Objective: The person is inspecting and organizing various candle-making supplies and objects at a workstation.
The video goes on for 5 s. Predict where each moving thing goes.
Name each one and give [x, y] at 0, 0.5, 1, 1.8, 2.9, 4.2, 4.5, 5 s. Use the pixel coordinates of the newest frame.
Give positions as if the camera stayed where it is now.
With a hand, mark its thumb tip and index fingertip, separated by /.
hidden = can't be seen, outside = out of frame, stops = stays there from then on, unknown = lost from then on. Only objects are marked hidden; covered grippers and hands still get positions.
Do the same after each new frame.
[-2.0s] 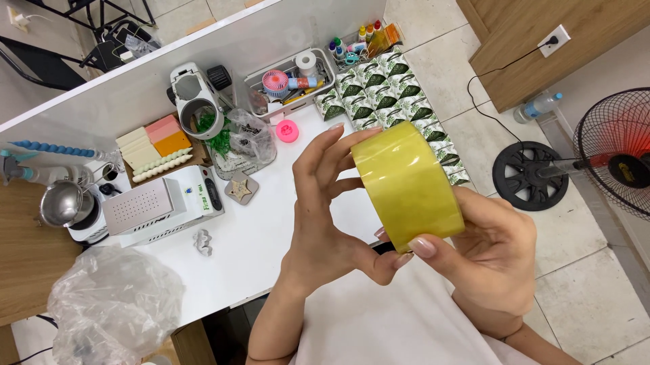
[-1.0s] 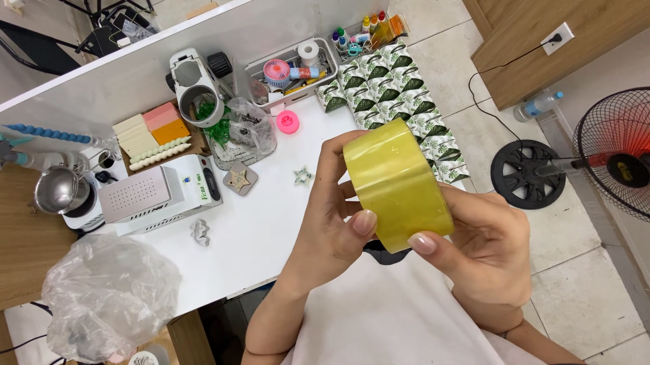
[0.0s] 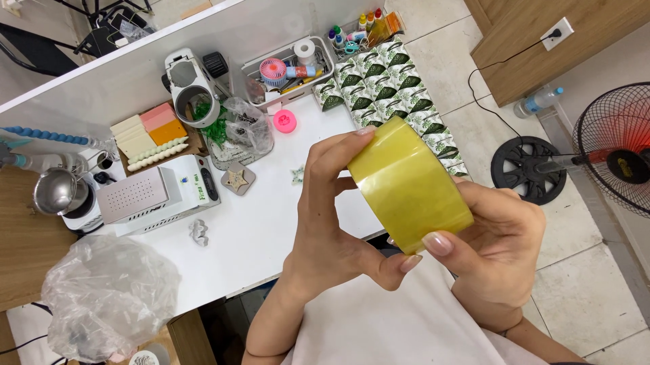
yellowish clear packing tape roll: [410, 185] [415, 194] [416, 197] [419, 188] [407, 180] [423, 184] [412, 187] [409, 190]
left hand: [417, 254]/[360, 144] [420, 262]/[371, 153] [426, 259]/[371, 162] [425, 259]/[366, 173] [414, 255]/[360, 131] [423, 241]/[396, 172] [425, 232]/[399, 180] [415, 216]/[409, 200]
right hand: [427, 232]/[426, 196] [424, 236]/[431, 220] [429, 240]/[434, 218] [439, 227]/[436, 212] [424, 238]/[429, 196] [424, 245]/[435, 199] [436, 240]/[430, 200] [429, 246]/[430, 206]

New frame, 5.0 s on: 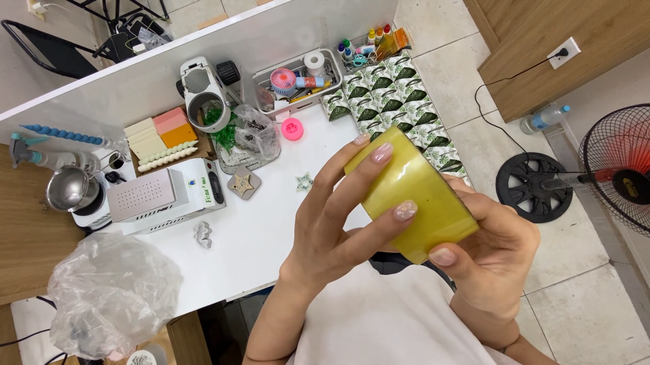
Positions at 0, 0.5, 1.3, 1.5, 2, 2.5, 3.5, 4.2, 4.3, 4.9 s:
yellowish clear packing tape roll: [412, 194] [404, 191] [409, 196] [417, 194] [394, 192] [382, 189] [386, 187] [394, 213] [395, 214] [404, 204]
left hand: [419, 220]/[411, 202] [411, 207]/[407, 219] [406, 199]/[424, 242] [425, 249]/[408, 210] [390, 216]/[353, 140] [387, 212]/[344, 132] [376, 223]/[360, 128] [417, 292]/[347, 171] [426, 291]/[341, 171] [432, 284]/[348, 143]
right hand: [432, 249]/[433, 211] [429, 225]/[425, 190] [433, 227]/[429, 192] [438, 206]/[430, 195] [421, 214]/[409, 200] [418, 224]/[400, 202] [411, 238]/[399, 212] [431, 259]/[410, 200] [434, 255]/[408, 202] [451, 244]/[433, 205]

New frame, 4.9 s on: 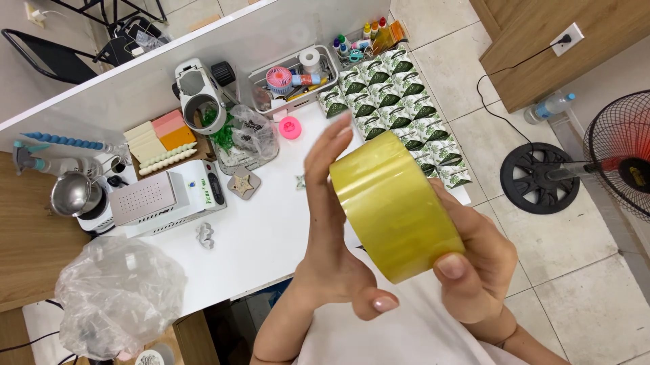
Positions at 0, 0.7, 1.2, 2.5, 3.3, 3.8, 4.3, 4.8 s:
yellowish clear packing tape roll: [396, 206] [359, 200] [356, 203] [333, 180] [370, 157] [417, 147] [434, 162] [435, 169]
left hand: [423, 288]/[338, 144] [381, 264]/[309, 139] [386, 267]/[305, 145] [363, 229]/[281, 129] [328, 160]/[331, 117] [382, 182]/[368, 163] [383, 194]/[370, 179] [377, 196]/[360, 184]
right hand: [445, 246]/[428, 205] [407, 253]/[421, 222] [405, 238]/[414, 215] [397, 209]/[405, 191] [431, 142]/[360, 133] [515, 161]/[427, 136] [525, 194]/[431, 159] [535, 217]/[412, 170]

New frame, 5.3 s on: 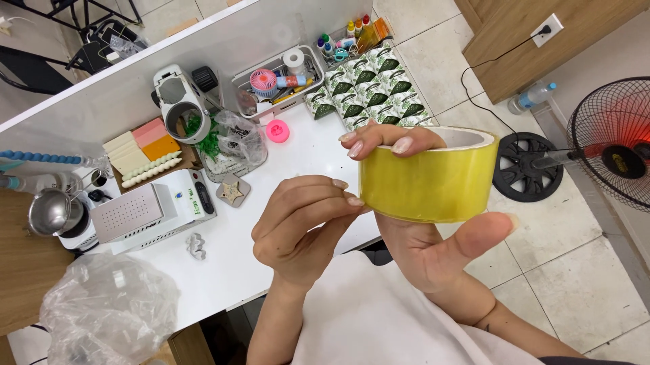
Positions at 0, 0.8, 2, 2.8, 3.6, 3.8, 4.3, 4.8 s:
yellowish clear packing tape roll: [429, 177] [321, 213] [162, 239] [218, 212] [233, 211] [230, 219] [225, 211] [229, 205]
left hand: [367, 203]/[351, 199] [287, 260]/[268, 259] [174, 275]/[147, 279] [150, 251]/[164, 156] [236, 258]/[188, 179] [239, 277]/[184, 187] [236, 247]/[185, 181] [228, 224]/[184, 171]
right hand: [526, 230]/[398, 178] [403, 211]/[320, 205] [161, 278]/[158, 240] [232, 265]/[235, 240] [270, 257]/[277, 217] [260, 267]/[270, 224] [251, 258]/[263, 226] [283, 211]/[275, 201]

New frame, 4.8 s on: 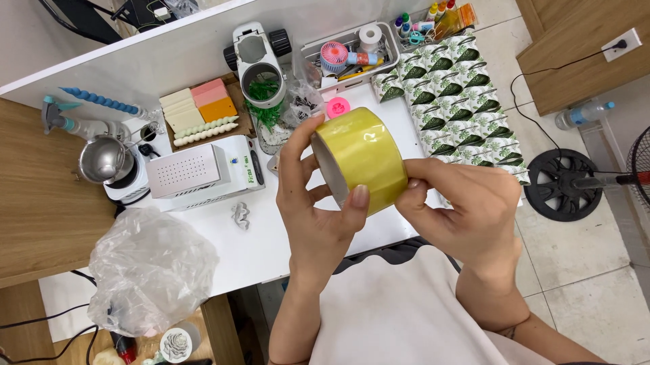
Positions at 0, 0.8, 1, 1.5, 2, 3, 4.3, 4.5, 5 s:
yellowish clear packing tape roll: [360, 162] [348, 163] [350, 166] [348, 164] [352, 168] [313, 150] [327, 168] [301, 166] [365, 163]
left hand: [367, 180]/[317, 119] [368, 180]/[316, 129] [368, 180]/[323, 123] [364, 173]/[321, 123] [371, 180]/[327, 124] [356, 171]/[268, 144] [385, 185]/[287, 165] [327, 183]/[256, 156] [354, 159]/[339, 133]
right hand: [412, 176]/[409, 163] [385, 208]/[389, 171] [383, 208]/[390, 175] [395, 183]/[391, 160] [385, 207]/[392, 179] [378, 176]/[382, 161] [384, 178]/[390, 167] [377, 171]/[385, 150] [382, 197]/[374, 187]

